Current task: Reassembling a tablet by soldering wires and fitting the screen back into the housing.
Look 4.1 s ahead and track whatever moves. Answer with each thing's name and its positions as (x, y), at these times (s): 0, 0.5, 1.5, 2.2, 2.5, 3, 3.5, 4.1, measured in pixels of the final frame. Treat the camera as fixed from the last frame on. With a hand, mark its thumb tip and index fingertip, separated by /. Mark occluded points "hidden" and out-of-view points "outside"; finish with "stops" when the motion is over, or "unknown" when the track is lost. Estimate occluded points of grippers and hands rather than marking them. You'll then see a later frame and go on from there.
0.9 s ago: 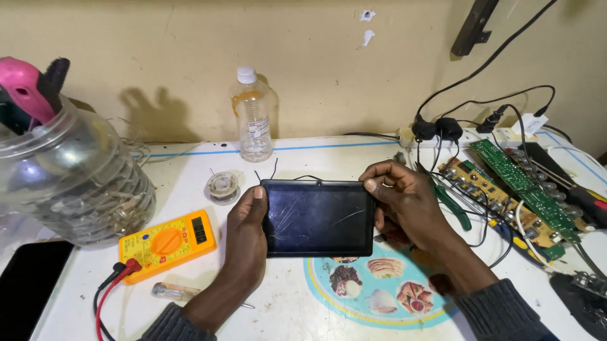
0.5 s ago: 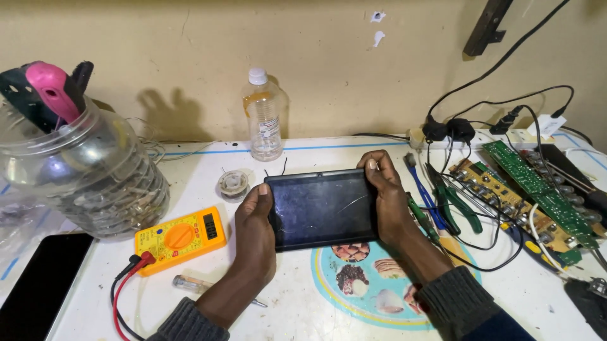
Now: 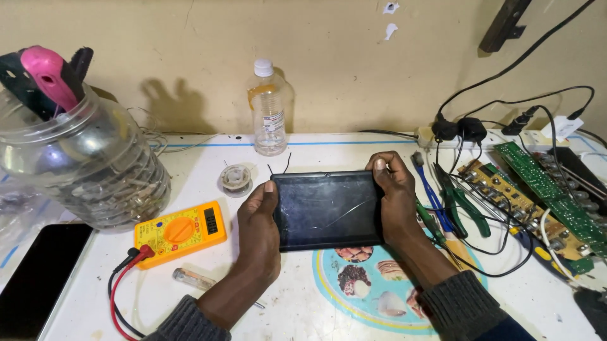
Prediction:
left hand: (272, 182)/(289, 182) (272, 185)/(289, 183) (273, 176)/(288, 168) (273, 176)/(291, 174) (272, 175)/(290, 168) (273, 172)/(294, 170) (273, 172)/(296, 177) (270, 176)/(284, 196)
right hand: (377, 158)/(372, 170) (375, 161)/(372, 170) (381, 160)/(375, 173) (384, 158)/(377, 176) (385, 157)/(377, 177) (393, 153)/(375, 172) stops

